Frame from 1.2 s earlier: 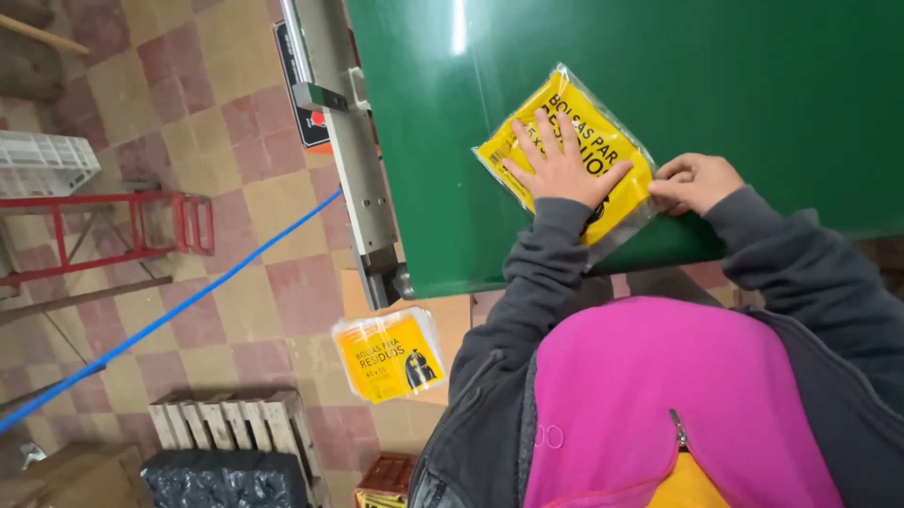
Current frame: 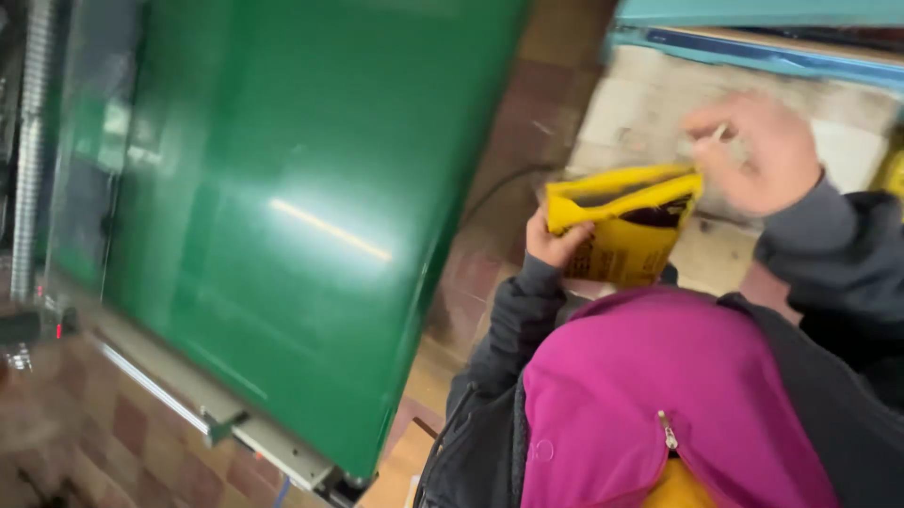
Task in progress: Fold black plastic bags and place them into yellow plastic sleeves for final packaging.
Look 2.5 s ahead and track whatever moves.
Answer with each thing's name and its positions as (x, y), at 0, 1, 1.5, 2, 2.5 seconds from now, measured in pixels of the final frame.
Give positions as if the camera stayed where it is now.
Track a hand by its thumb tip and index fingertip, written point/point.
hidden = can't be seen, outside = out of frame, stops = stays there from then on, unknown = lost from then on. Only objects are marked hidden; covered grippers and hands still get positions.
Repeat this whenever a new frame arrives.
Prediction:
yellow packet of garbage bags: (631, 237) (809, 169) (813, 173) (787, 153) (813, 121)
yellow packet of garbage bags: (619, 212) (713, 132) (697, 138) (676, 125) (689, 100)
left hand: (586, 222)/(579, 200) (688, 74)/(678, 77) (667, 66)/(656, 73) (643, 59)/(631, 64) (731, 104)/(723, 53)
right hand: (682, 161)/(672, 145) (891, 123)/(895, 131) outside (892, 94)/(893, 95) (741, 124)/(772, 67)

